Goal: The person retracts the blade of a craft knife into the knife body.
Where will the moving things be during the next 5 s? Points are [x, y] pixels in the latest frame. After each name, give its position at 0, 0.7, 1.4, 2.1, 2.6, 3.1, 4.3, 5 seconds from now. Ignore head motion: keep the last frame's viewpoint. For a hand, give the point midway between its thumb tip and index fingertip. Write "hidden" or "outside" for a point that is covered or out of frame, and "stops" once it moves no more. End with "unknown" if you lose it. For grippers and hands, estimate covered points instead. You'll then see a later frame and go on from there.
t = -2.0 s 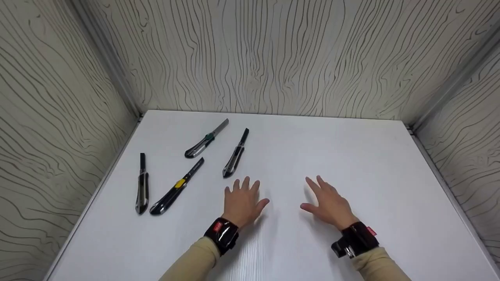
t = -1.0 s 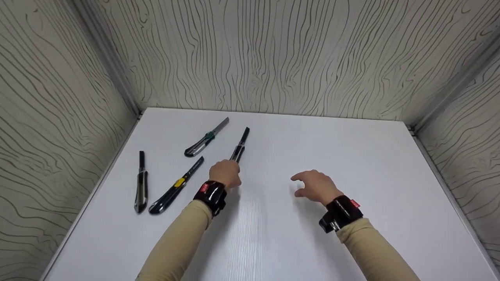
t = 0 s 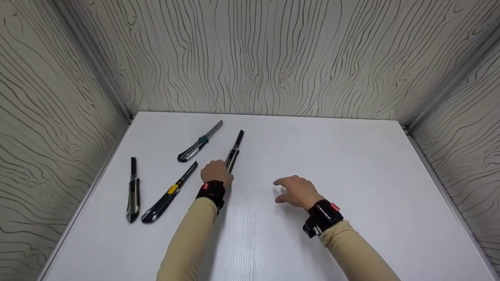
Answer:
black and silver craft knife: [232, 158] [245, 163] [269, 172] [285, 177] [286, 181] [289, 186] stops
left hand: [232, 183] [242, 186] [267, 197] [284, 205] [288, 208] [288, 209] [292, 214] [292, 215]
right hand: [281, 199] [284, 200] [292, 194] [294, 180] [293, 180] [294, 180] [290, 179] [290, 179]

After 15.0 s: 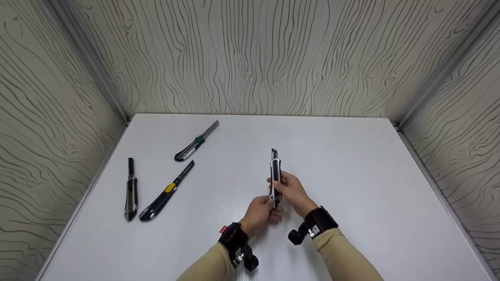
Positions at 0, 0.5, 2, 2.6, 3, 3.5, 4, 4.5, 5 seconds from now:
black and silver craft knife: [275, 180] [276, 180] [275, 177] [274, 178] [274, 178] [273, 179] [275, 180] [281, 180] [295, 177]
left hand: [283, 209] [283, 209] [281, 208] [280, 207] [279, 207] [281, 210] [283, 211] [288, 210] [301, 207]
right hand: [279, 185] [279, 185] [278, 184] [279, 186] [279, 187] [277, 188] [277, 191] [285, 189] [300, 186]

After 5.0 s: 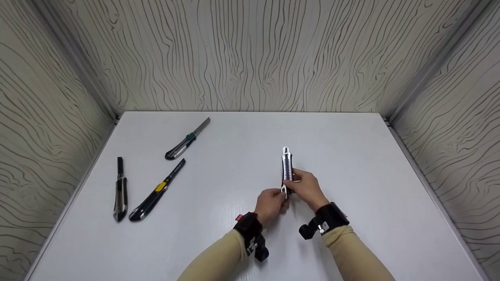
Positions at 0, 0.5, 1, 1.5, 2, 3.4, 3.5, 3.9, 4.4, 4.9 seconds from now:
black and silver craft knife: [287, 173] [304, 172] [310, 170] [315, 170] [316, 170] stops
left hand: [293, 203] [308, 202] [314, 198] [305, 195] [298, 194] [247, 183] [236, 182] [196, 181] [163, 197] [162, 200]
right hand: [292, 182] [311, 181] [317, 179] [322, 179] [325, 178] [286, 182] [279, 183] [256, 185] [247, 189] [247, 191]

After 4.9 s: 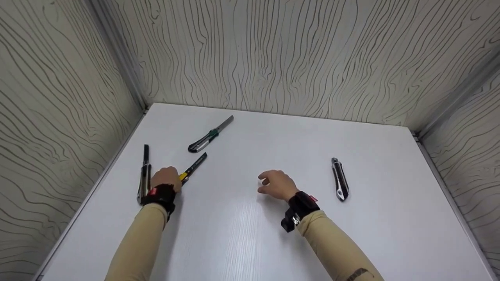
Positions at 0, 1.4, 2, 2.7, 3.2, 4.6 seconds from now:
black and yellow craft knife: [178, 182] [214, 171] [250, 173] [280, 176] [282, 178] [291, 180]
left hand: [182, 190] [218, 184] [255, 187] [284, 191] [287, 192] [293, 212]
right hand: [264, 191] [276, 195] [280, 190] [288, 181] [288, 181] [295, 177]

